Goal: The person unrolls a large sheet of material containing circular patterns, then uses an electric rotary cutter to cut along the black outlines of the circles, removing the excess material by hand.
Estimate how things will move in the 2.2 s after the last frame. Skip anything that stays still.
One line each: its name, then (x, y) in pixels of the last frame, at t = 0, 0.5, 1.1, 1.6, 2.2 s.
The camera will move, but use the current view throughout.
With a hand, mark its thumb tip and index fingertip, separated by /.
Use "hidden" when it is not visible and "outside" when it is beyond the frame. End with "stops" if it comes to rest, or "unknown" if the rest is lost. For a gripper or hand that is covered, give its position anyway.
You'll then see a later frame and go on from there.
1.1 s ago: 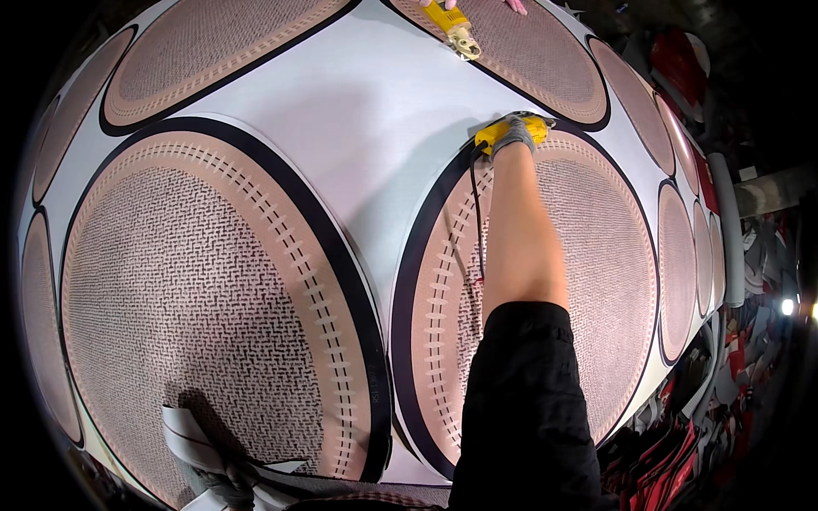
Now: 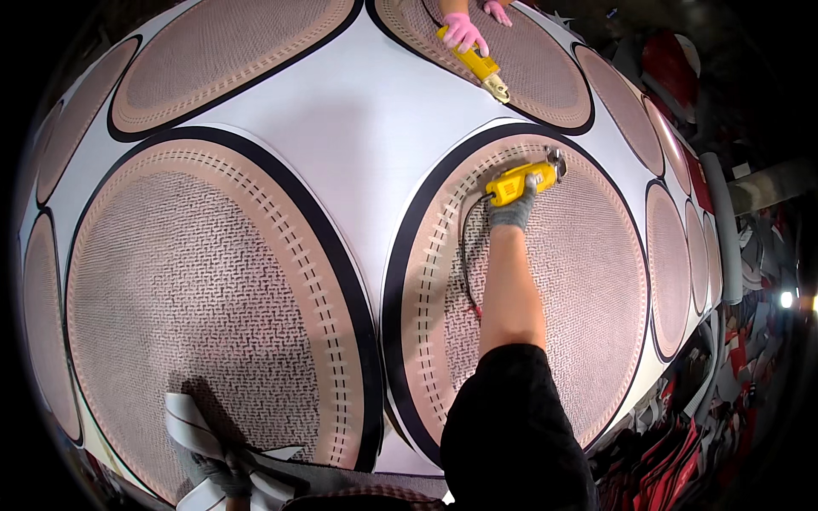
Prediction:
yellow electric rotary cutter: (524, 180) (537, 334) (539, 373) (536, 363) (535, 360)
white and grey fabric offcut: hidden (278, 477) outside outside outside
right hand: (532, 178)/(523, 171) (543, 335)/(529, 321) (542, 375)/(532, 361) (540, 363)/(526, 351) (541, 361)/(525, 349)

